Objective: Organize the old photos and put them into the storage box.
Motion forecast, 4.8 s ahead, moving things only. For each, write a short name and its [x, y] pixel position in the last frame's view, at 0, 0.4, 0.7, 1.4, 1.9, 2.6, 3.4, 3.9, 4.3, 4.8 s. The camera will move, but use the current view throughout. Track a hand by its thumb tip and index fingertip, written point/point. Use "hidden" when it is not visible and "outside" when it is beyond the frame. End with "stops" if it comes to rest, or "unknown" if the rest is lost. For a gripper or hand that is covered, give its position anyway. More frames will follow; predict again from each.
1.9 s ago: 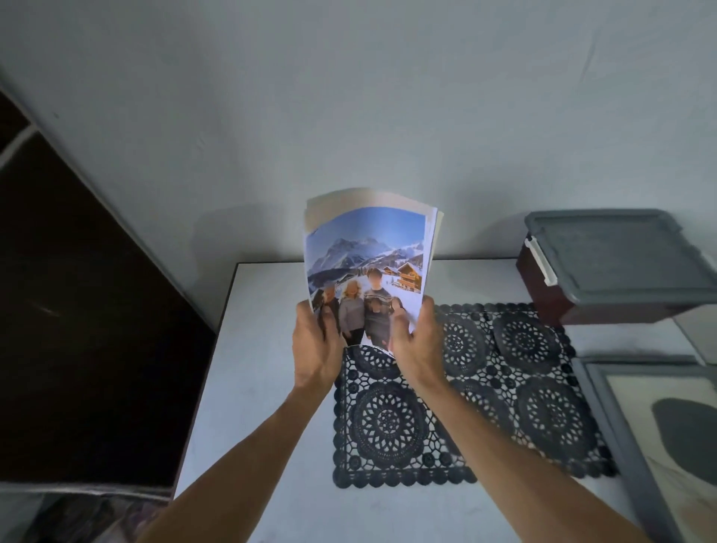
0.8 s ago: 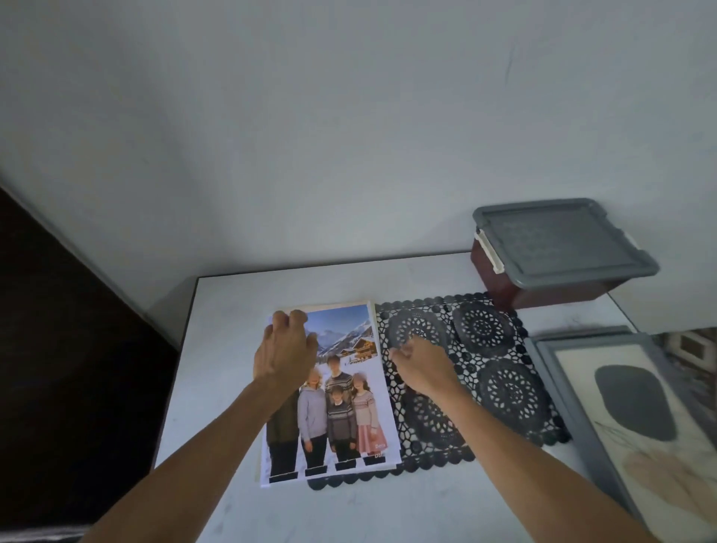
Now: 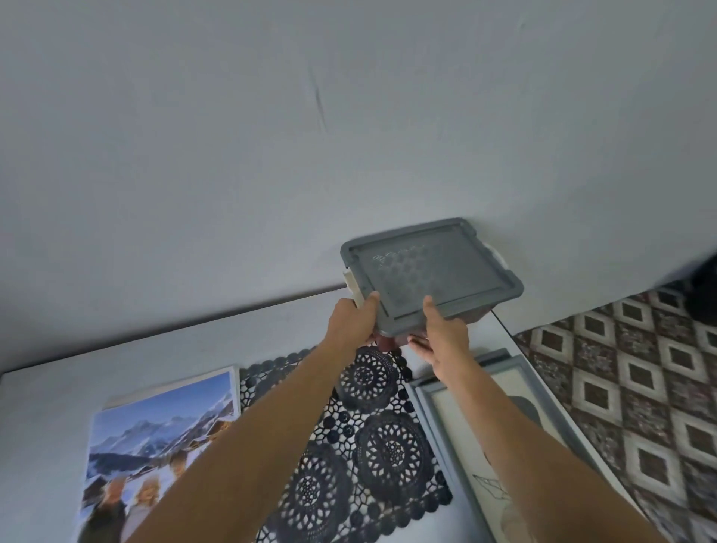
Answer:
maroon plastic storage box: [431, 319] [401, 328] [348, 352] [318, 366] [317, 368] [304, 340] stops
gray plastic box lid: [429, 273] [401, 280] [346, 295] [313, 300] [315, 298] [298, 268] [319, 455] outside outside outside
left hand: [375, 293]/[375, 312] [341, 310]/[343, 322] [270, 329]/[272, 346] [226, 334]/[210, 329] [218, 341]/[216, 329] [210, 310]/[201, 321] outside outside outside outside
right hand: [424, 299]/[428, 319] [389, 318]/[397, 327] [322, 342]/[334, 357] [374, 306]/[388, 298] [396, 308]/[396, 300] [402, 291]/[403, 277] [412, 487]/[412, 476] outside outside [243, 493]/[243, 508]

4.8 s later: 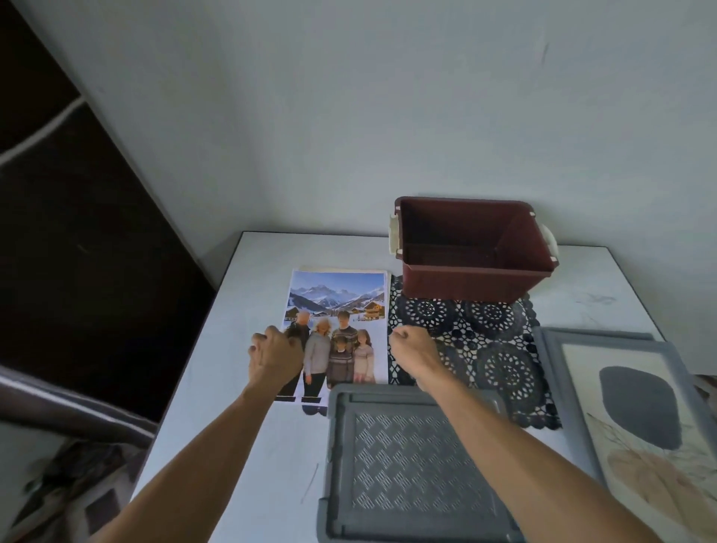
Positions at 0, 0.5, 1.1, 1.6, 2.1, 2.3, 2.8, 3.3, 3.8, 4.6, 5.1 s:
stack of family photo prints: [335, 331] [335, 333] [321, 287] [352, 290] [406, 303] [430, 292] [464, 245] [465, 242] [464, 253] [461, 246] [471, 240]
left hand: [290, 338]/[276, 340] [301, 318]/[285, 337] [283, 285]/[289, 280] [309, 283]/[320, 272] [336, 222]/[377, 265] [391, 244]/[398, 263] [427, 213]/[424, 220] [431, 241]/[427, 231] [446, 250]/[434, 243] [444, 248]/[429, 257] [442, 225]/[439, 215]
right hand: [396, 341]/[401, 345] [376, 334]/[382, 338] [368, 289]/[356, 271] [395, 295]/[381, 270] [455, 265]/[452, 265] [478, 263]/[475, 257] [511, 247]/[513, 226] [500, 250]/[520, 225] [498, 259]/[499, 254] [492, 248]/[488, 256] [509, 218]/[504, 224]

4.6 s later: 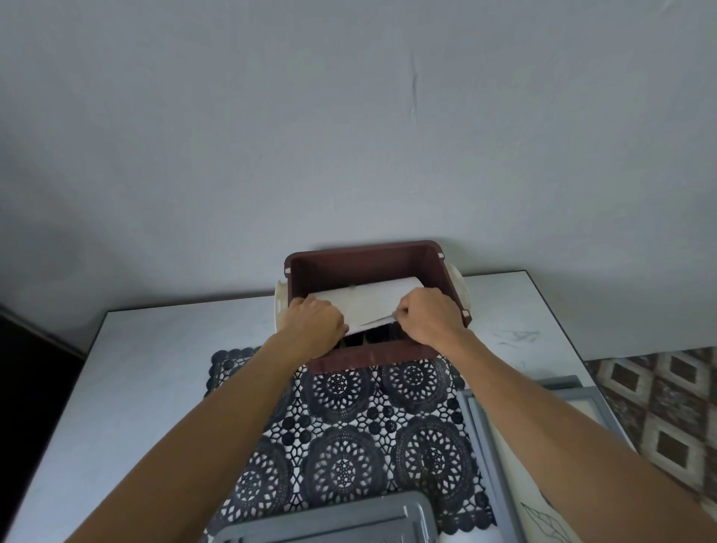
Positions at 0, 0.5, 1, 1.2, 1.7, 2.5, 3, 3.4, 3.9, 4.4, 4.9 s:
stack of family photo prints: [365, 307] [371, 306] [351, 298] [351, 298] [351, 298] [351, 298] hidden hidden hidden hidden hidden
gray plastic box lid: [330, 524] [330, 524] [330, 524] [330, 524] outside [334, 379] [392, 267] [388, 276] [376, 289] [375, 296] [374, 297]
left hand: [344, 316]/[330, 325] [332, 295]/[331, 279] [277, 369]/[280, 358] [245, 462]/[245, 459] outside [187, 401]/[182, 402] [266, 235]/[283, 258] [298, 215]/[320, 245] [303, 260]/[285, 271] [305, 272]/[281, 276] [309, 271]/[285, 275]
right hand: [398, 308]/[397, 315] [408, 278]/[405, 283] [389, 383]/[388, 390] [386, 471]/[392, 478] outside [433, 424]/[439, 375] [486, 269]/[473, 260] [474, 269]/[459, 260] [453, 270]/[447, 281] [448, 276]/[448, 282] [448, 281]/[450, 263]

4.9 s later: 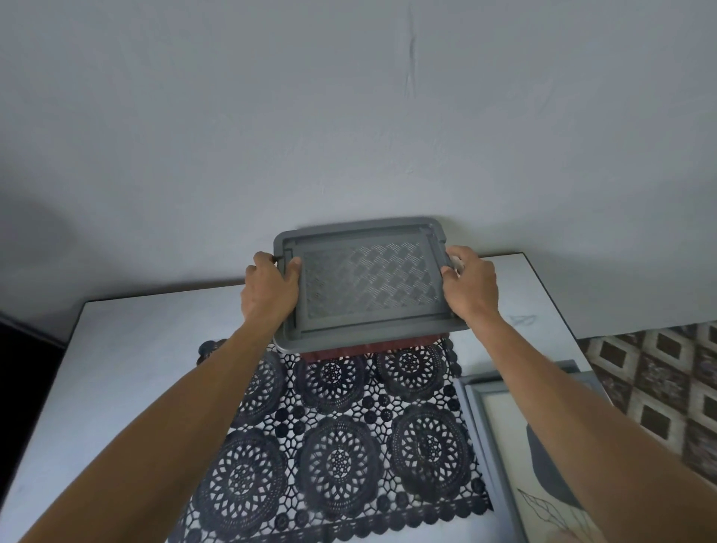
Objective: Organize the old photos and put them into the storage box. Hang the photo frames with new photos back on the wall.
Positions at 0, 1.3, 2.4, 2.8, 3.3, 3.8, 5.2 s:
gray plastic box lid: [367, 282] [361, 279] [350, 261] stops
gray picture frame with leafy peach print: [549, 470] [549, 470] [549, 470] [549, 470] [547, 482] [577, 449] outside
left hand: [298, 257]/[273, 262] [294, 266]/[272, 275] [461, 412]/[459, 415] [521, 487]/[496, 471] [529, 521]/[503, 512] [548, 468]/[535, 482] outside
right hand: [446, 265]/[447, 247] [439, 261]/[444, 255] [529, 396]/[515, 389] [633, 474]/[630, 459] [644, 494]/[646, 492] outside/[694, 439] outside

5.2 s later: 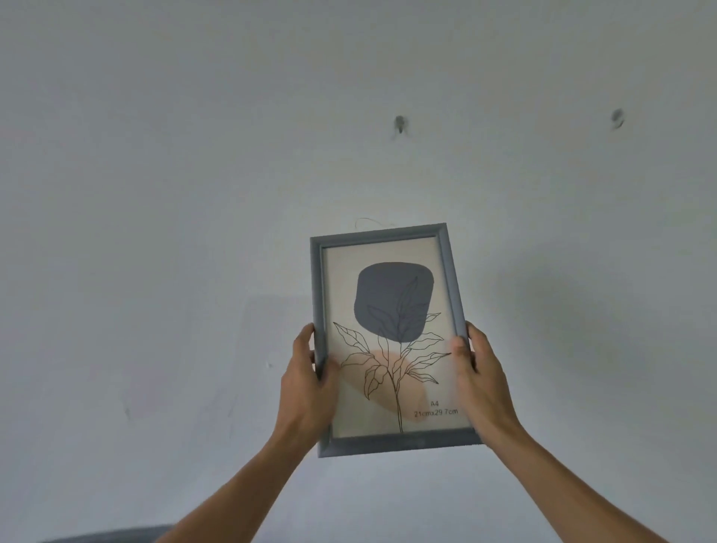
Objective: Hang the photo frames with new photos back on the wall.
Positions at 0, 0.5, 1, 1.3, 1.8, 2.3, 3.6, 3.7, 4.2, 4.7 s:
gray picture frame with leafy peach print: [393, 338] [413, 225] [416, 204] [416, 227] [410, 233] [404, 231] hidden hidden hidden hidden
left hand: [331, 349]/[311, 320] [358, 229]/[339, 202] [372, 205]/[354, 182] [372, 229]/[354, 206] [368, 255]/[363, 236] [366, 259]/[362, 239] outside outside outside outside
right hand: [458, 337]/[454, 322] [473, 223]/[469, 216] [468, 200]/[462, 205] [466, 220]/[459, 223] [462, 242]/[466, 236] [459, 254]/[454, 244] outside outside outside outside

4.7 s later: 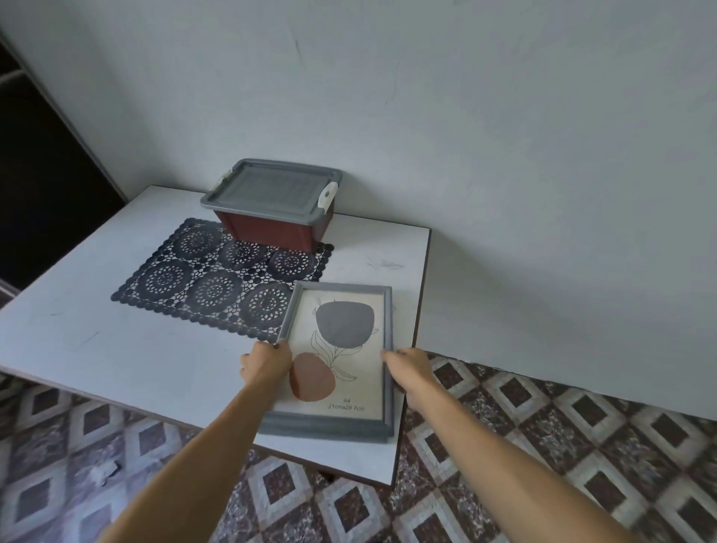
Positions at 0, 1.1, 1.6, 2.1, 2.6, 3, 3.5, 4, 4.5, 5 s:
gray picture frame with terracotta circle print: [334, 352] [683, 194] outside outside outside hidden hidden hidden hidden outside
left hand: [278, 344]/[275, 357] [580, 193]/[562, 178] outside outside outside unknown
right hand: [385, 353]/[388, 359] outside outside outside unknown

